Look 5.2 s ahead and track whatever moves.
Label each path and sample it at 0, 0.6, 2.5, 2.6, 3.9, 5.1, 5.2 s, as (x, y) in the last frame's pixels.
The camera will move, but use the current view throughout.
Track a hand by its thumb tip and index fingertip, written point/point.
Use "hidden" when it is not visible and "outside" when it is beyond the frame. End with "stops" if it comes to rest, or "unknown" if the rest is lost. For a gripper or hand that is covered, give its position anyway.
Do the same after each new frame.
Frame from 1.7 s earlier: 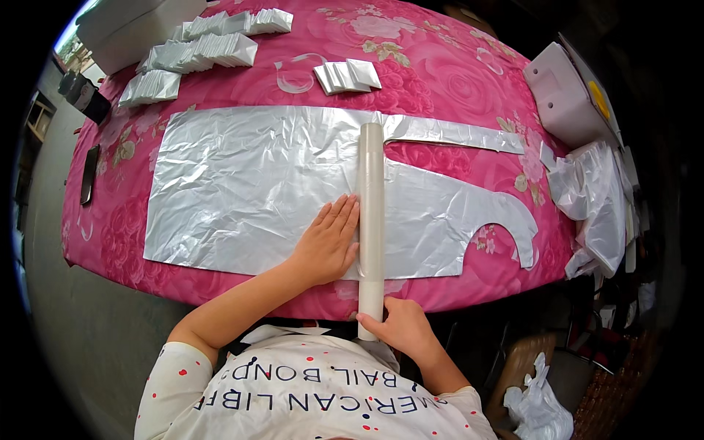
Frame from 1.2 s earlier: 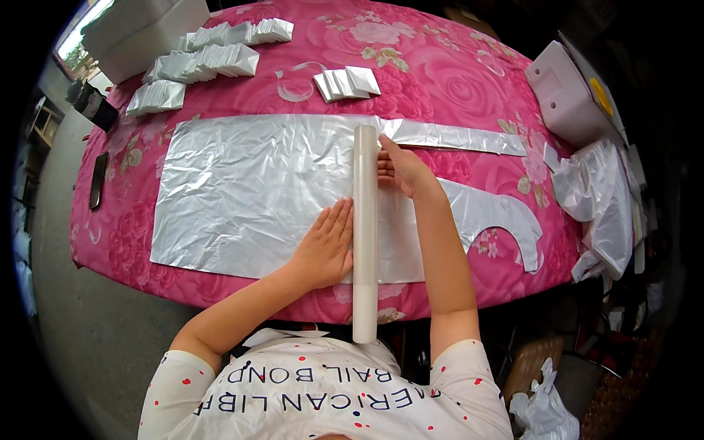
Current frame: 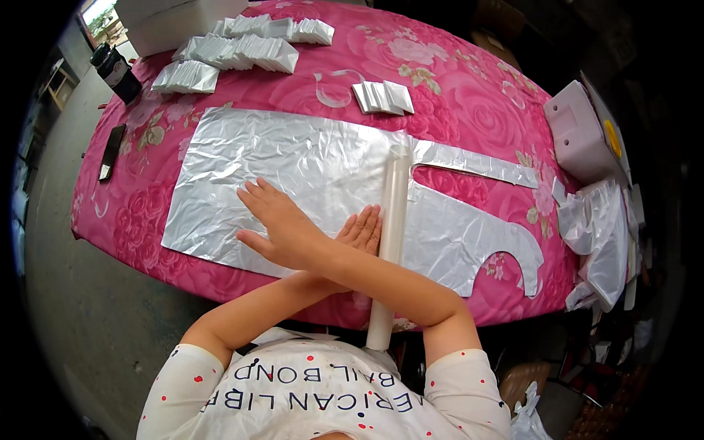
white plastic tube: (392, 242) (384, 241) (241, 199) (247, 202) (294, 282) (321, 292) (320, 263)
thin translucent plastic apron: (391, 214) (388, 211) (242, 163) (249, 157) (319, 252) (355, 217) (356, 219)
left hand: (373, 252)/(377, 216) (366, 142)/(372, 155) (215, 292)/(260, 273) (229, 288)/(262, 269) (268, 321)/(276, 323) (261, 305)/(275, 279) (283, 276)/(297, 251)
right hand: (242, 233)/(238, 195) (396, 256)/(392, 223) (223, 163)/(228, 156) (228, 161)/(236, 153) (383, 172)/(380, 174) (408, 150)/(408, 155) (395, 149)/(396, 153)

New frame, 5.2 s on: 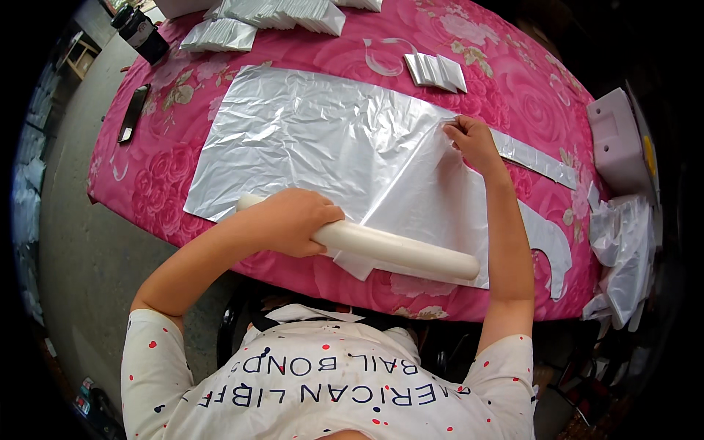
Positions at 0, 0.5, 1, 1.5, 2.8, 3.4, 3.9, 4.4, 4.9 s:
white plastic tube: (359, 240) (383, 215) (404, 211) (405, 235) (422, 140) stops
thin translucent plastic apron: (398, 196) (405, 189) (399, 190) (394, 220) (382, 254) (399, 197) (396, 187) (392, 227) (392, 197)
left hand: (319, 251)/(336, 225) (363, 297)/(389, 246) (371, 308)/(392, 255) (374, 314)/(396, 267) (360, 263)/(384, 232) (386, 245)/(392, 201) (380, 233)/(391, 197) (369, 249)/(390, 227) (375, 221)/(369, 184)
right hand: (447, 128)/(447, 133) (446, 121)/(445, 124) (423, 227)/(426, 202) (427, 249)/(426, 222) (403, 250)/(391, 233) (406, 206)/(408, 214) (404, 219)/(404, 190) (408, 231)/(396, 221) (405, 207)/(405, 212)

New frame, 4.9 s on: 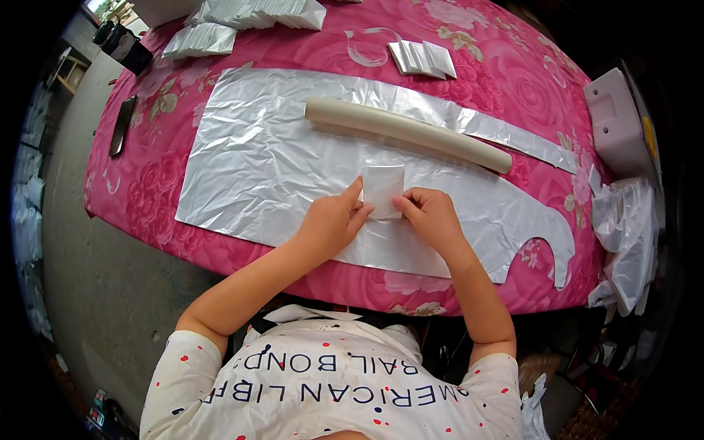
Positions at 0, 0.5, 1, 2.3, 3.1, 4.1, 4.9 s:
white plastic tube: (410, 131) (410, 131) (410, 131) (410, 131) (422, 148) (434, 222) (431, 224)
thin translucent plastic apron: (383, 191) (381, 188) (383, 193) (333, 220) (398, 57) stops
thin translucent plastic apron: (343, 174) (343, 174) (343, 174) (343, 174) (343, 174) (444, 193) (405, 216)
left hand: (367, 217)/(359, 180) (371, 202)/(362, 155) (395, 229)/(379, 163) (285, 287)/(282, 271) (312, 270)/(315, 254) (428, 242)/(441, 189) (393, 247)/(392, 234)
right hand: (397, 201)/(398, 206) (392, 193)/(399, 206) (396, 207)/(407, 206) (352, 205)/(354, 199) (440, 176)/(451, 146) (549, 247)/(553, 248) (412, 251)/(415, 235)

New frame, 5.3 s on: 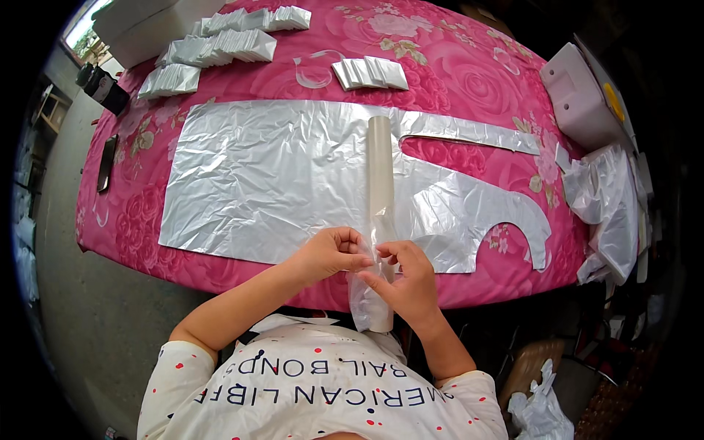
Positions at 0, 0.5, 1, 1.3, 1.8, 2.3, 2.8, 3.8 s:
thin translucent plastic apron: (363, 220) (381, 231) (346, 215) (338, 208) (348, 198) (352, 195) (372, 191) (375, 188)
left hand: (368, 257)/(365, 246) (363, 251)/(359, 251) (248, 210)/(251, 215) (197, 203)/(197, 207) (297, 206)/(299, 174) (322, 220)/(319, 180) (361, 231)/(366, 194) (362, 228)/(363, 194)
right hand: (373, 264)/(380, 250) (454, 231)/(456, 230) (401, 290)/(421, 288) (372, 299)/(398, 302) (390, 233)/(401, 215) (551, 224)/(557, 221) (363, 306)/(387, 298) (504, 86)/(491, 70)

